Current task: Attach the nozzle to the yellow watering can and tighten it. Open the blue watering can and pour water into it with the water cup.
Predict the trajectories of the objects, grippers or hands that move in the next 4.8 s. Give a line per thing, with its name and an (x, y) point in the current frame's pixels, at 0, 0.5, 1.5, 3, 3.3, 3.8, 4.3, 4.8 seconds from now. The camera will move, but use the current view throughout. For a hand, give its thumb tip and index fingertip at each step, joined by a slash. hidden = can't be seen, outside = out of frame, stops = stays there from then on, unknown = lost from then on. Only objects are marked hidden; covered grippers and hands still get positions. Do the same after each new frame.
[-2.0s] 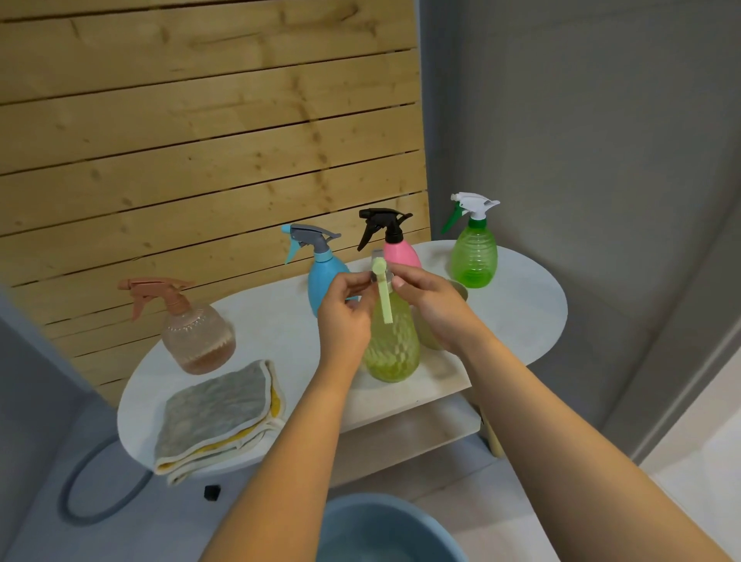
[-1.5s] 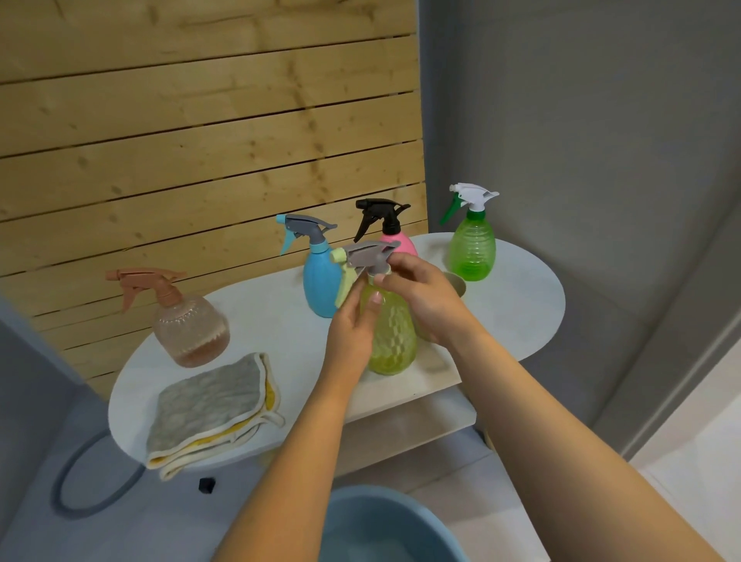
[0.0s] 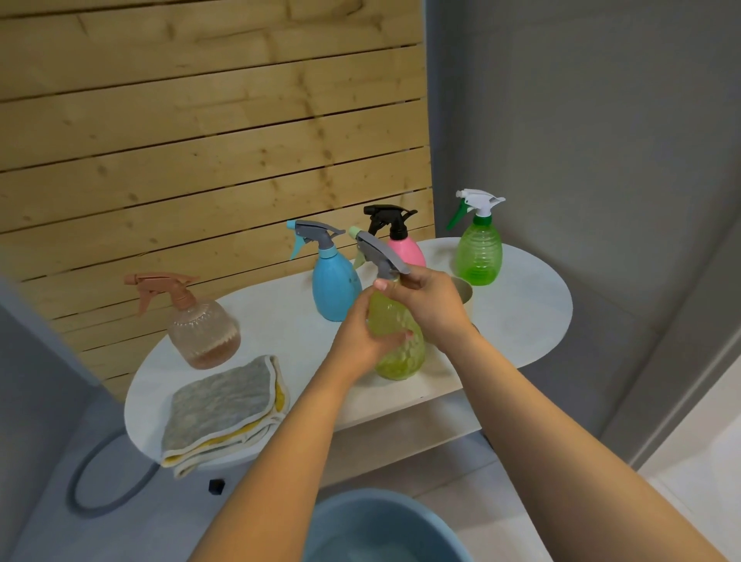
yellow spray bottle: (396, 336) (308, 322) (275, 299) stops
gray and pale green spray nozzle: (380, 254) (272, 255) (236, 241) stops
blue spray bottle: (336, 286) (336, 286) (335, 282) (390, 523) (351, 530) (367, 555) (369, 549) (400, 541)
gray and blue spray nozzle: (314, 233) (314, 233) (314, 233) (290, 453) (270, 484) (281, 479) (239, 505) (197, 478)
left hand: (411, 327)/(387, 283) (325, 305)/(288, 289) (353, 276)/(320, 267) (303, 438)/(295, 460) (271, 433)/(281, 465) (269, 506)/(272, 439) (241, 473)/(255, 483) (178, 460)/(198, 464)
right hand: (374, 282)/(376, 271) (339, 294)/(330, 295) (366, 308)/(357, 310) (402, 516)/(372, 437) (380, 536)/(342, 433) (384, 546)/(349, 464) (397, 550)/(351, 457) (406, 535)/(390, 456)

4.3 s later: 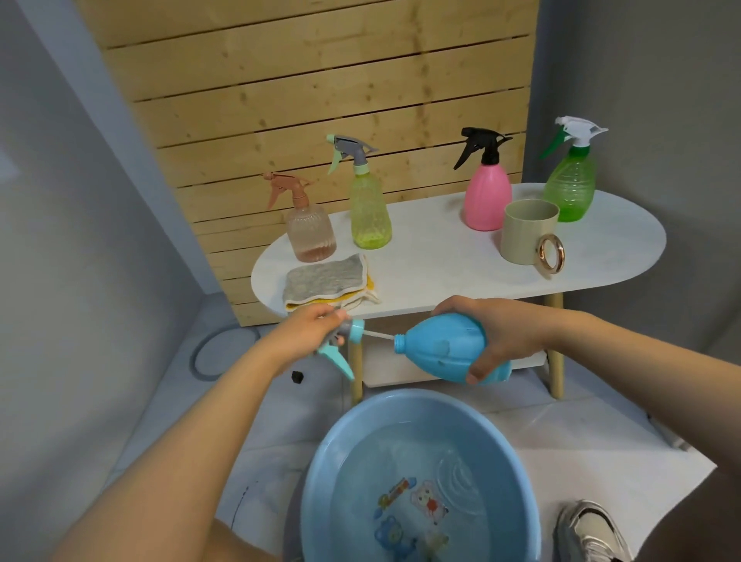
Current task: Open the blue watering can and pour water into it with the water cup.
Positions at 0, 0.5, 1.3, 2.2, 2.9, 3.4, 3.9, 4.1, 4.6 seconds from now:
blue spray bottle: (449, 348) (475, 343) (495, 302) (442, 276) (419, 313) (374, 444) (377, 477) (378, 480) (375, 486)
gray and blue spray nozzle: (339, 340) (306, 323) (409, 275) hidden (406, 272) stops
beige cup with gold handle: (529, 232) (529, 232) (529, 232) (527, 231) (500, 261) (438, 403) (438, 456) (446, 471) (438, 494)
left hand: (347, 308)/(355, 322) (300, 298)/(312, 306) (411, 276)/(414, 277) (456, 264)/(430, 255) (436, 306)/(409, 278) (402, 426)/(364, 416) (400, 466)/(365, 460) (403, 471)/(367, 467) (403, 484)/(362, 465)
right hand: (464, 377)/(432, 314) (476, 356)/(464, 321) (485, 302)/(492, 280) (539, 236)/(557, 233) (526, 239)/(540, 273) (450, 392)/(473, 419) (441, 466)/(458, 484) (460, 488)/(462, 491) (443, 487)/(468, 503)

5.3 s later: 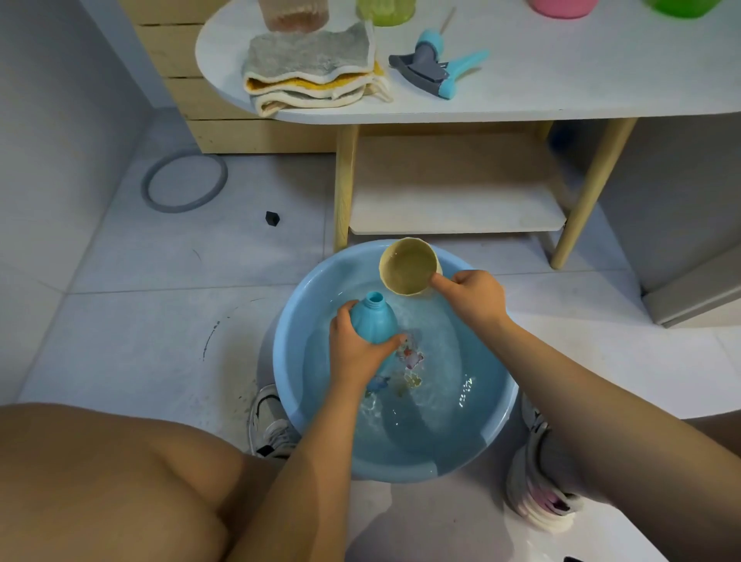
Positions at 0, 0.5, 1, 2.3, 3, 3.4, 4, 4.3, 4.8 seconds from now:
blue spray bottle: (375, 324) (380, 319) (383, 316) (383, 315) (383, 315) (382, 317) (379, 319) (367, 328) (356, 330)
beige cup with gold handle: (410, 267) (403, 255) (406, 248) (403, 239) (400, 238) (395, 239) (402, 240) (430, 305) (421, 348)
left hand: (405, 335)/(361, 302) (412, 328)/(369, 296) (414, 326)/(371, 294) (414, 324)/(370, 291) (414, 325)/(372, 293) (413, 326)/(368, 294) (412, 329)/(362, 294) (398, 337)/(354, 306) (386, 336)/(344, 309)
right hand: (432, 274)/(459, 295) (418, 260)/(445, 287) (417, 255)/(451, 279) (417, 255)/(450, 272) (415, 259)/(448, 270) (413, 263)/(445, 266) (416, 266)/(448, 275) (432, 324)/(451, 332) (425, 349)/(446, 356)

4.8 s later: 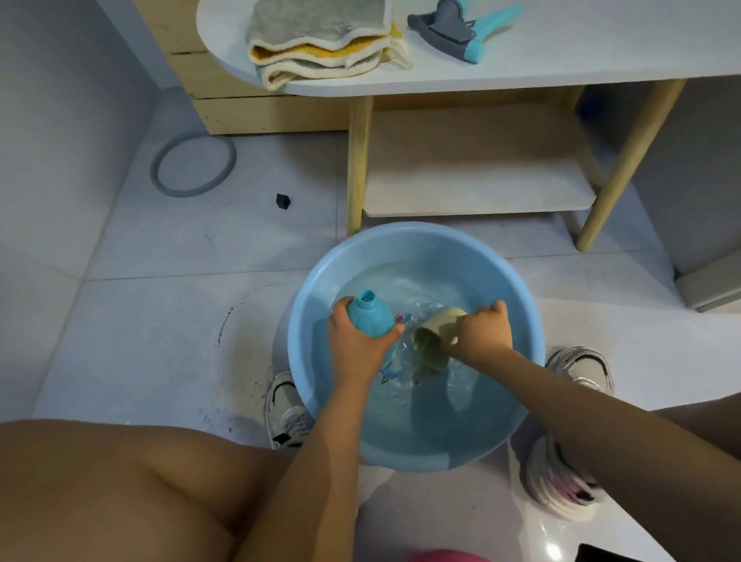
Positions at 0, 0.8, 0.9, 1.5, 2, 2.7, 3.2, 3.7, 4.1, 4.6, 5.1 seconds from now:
blue spray bottle: (372, 317) (383, 317) (384, 316) stops
beige cup with gold handle: (439, 335) (417, 255) (414, 252) (408, 250) (408, 246) (408, 237) (408, 233) (406, 231) (402, 236) (394, 243) (410, 236)
left hand: (403, 324)/(359, 296) (416, 321)/(370, 293) (417, 322)/(372, 293) stops
right hand: (443, 336)/(464, 344) (439, 255)/(477, 270) (437, 251)/(475, 267) (423, 250)/(454, 262) (423, 251)/(457, 264) (424, 248)/(460, 262) (425, 244)/(459, 257) (423, 247)/(458, 257) (419, 253)/(455, 259) (416, 262)/(447, 258) (423, 260)/(457, 266)

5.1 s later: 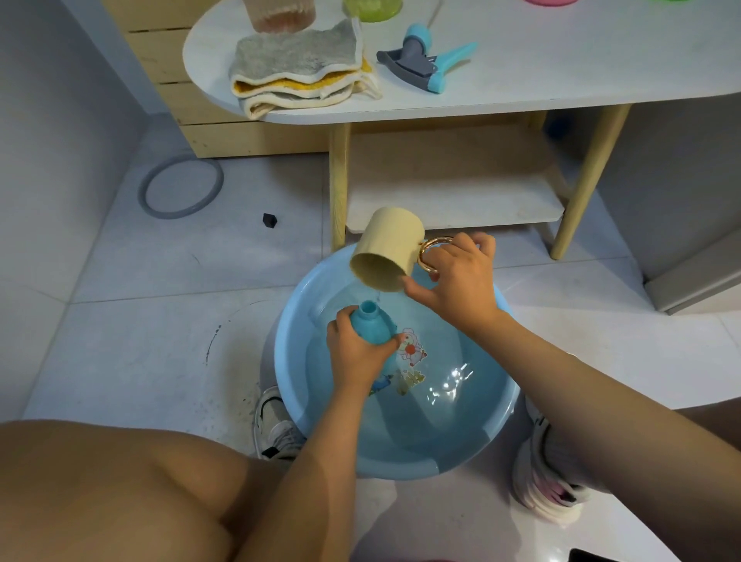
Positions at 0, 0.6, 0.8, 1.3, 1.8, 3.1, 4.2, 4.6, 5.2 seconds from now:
blue spray bottle: (373, 327) (361, 334) (359, 333) (367, 333) (373, 331) stops
beige cup with gold handle: (388, 249) (428, 334) (419, 343) (405, 281) (390, 271) (382, 257) (380, 251) (377, 253) (372, 259)
left hand: (404, 334)/(361, 306) (389, 344)/(351, 316) (387, 340)/(348, 314) (396, 342)/(357, 316) (401, 338)/(364, 312) stops
right hand: (401, 272)/(433, 276) (438, 346)/(444, 343) (429, 337)/(449, 347) (425, 281)/(459, 292) (403, 275)/(439, 287) (400, 268)/(434, 277) (396, 267)/(432, 269) (394, 269)/(431, 271) (396, 278)/(423, 270)

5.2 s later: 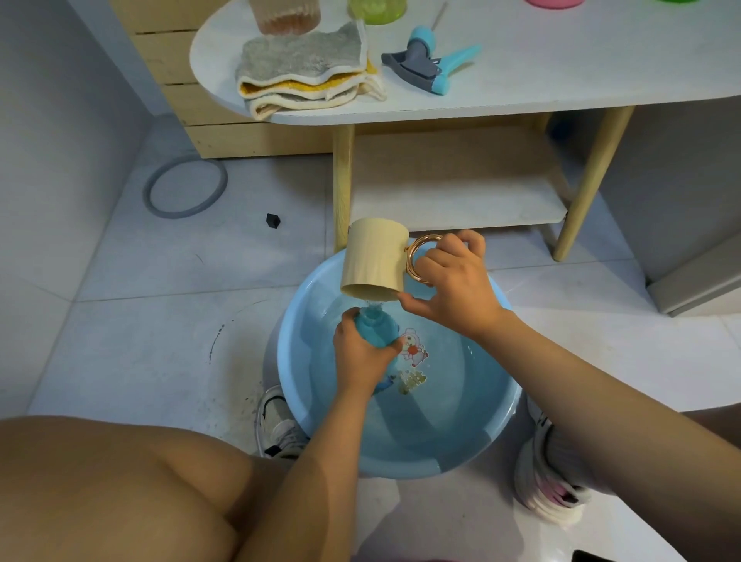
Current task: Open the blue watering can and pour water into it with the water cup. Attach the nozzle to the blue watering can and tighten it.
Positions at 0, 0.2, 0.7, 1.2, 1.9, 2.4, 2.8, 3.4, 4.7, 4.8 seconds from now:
blue spray bottle: (377, 330) (377, 330) (376, 327) (371, 324) (405, 164) outside outside outside outside outside
gray and blue spray nozzle: (424, 64) (424, 64) (424, 64) (424, 64) (424, 64) (424, 64) (424, 64) (424, 64) outside outside
beige cup with gold handle: (375, 260) (380, 256) (428, 288) (443, 303) (535, 108) outside outside outside outside outside
left hand: (405, 336)/(368, 310) (406, 335)/(367, 309) (404, 332)/(367, 306) (401, 328)/(359, 302) (453, 167)/(384, 107) outside outside outside outside outside
right hand: (399, 279)/(426, 270) (401, 276)/(429, 270) (423, 284)/(453, 292) (445, 340)/(460, 330) (569, 85)/(569, 135) outside/(666, 36) outside/(654, 43) outside outside outside

